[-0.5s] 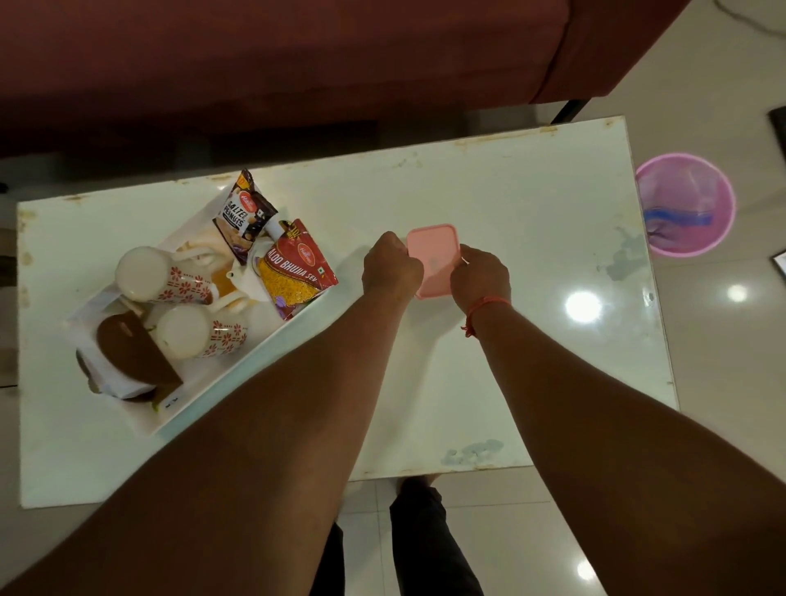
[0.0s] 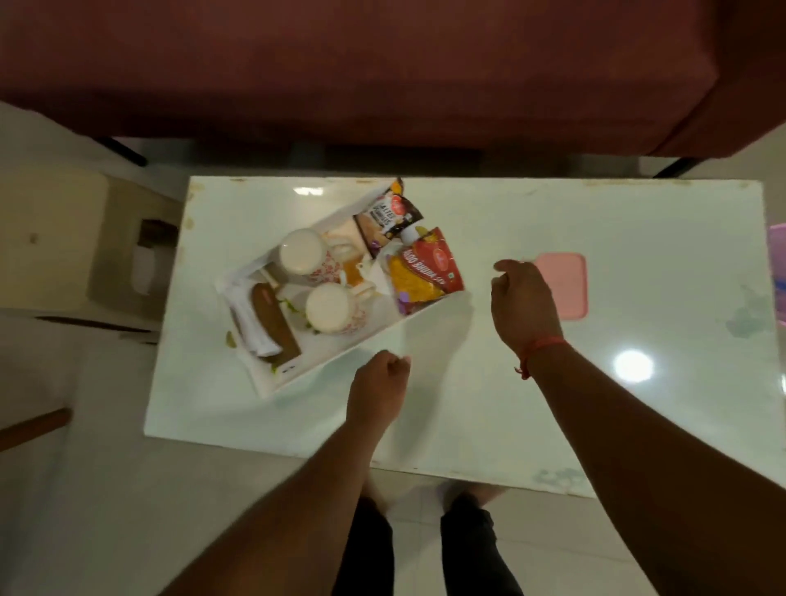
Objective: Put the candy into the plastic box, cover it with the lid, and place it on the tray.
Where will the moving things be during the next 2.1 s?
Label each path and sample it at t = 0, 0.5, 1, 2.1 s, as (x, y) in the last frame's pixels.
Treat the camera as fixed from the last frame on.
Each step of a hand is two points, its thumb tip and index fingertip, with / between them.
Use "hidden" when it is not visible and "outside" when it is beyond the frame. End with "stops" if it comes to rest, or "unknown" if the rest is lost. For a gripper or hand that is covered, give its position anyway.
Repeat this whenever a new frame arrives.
white serving tray with mugs and snacks: (336, 286) (327, 289) (337, 294) (384, 295)
left hand: (408, 358)/(401, 380) (200, 329)/(228, 335) (205, 305)/(239, 315) (254, 251)/(283, 272)
right hand: (504, 281)/(500, 269) (448, 206)/(439, 246) (457, 232)/(435, 283) (518, 284)/(478, 312)

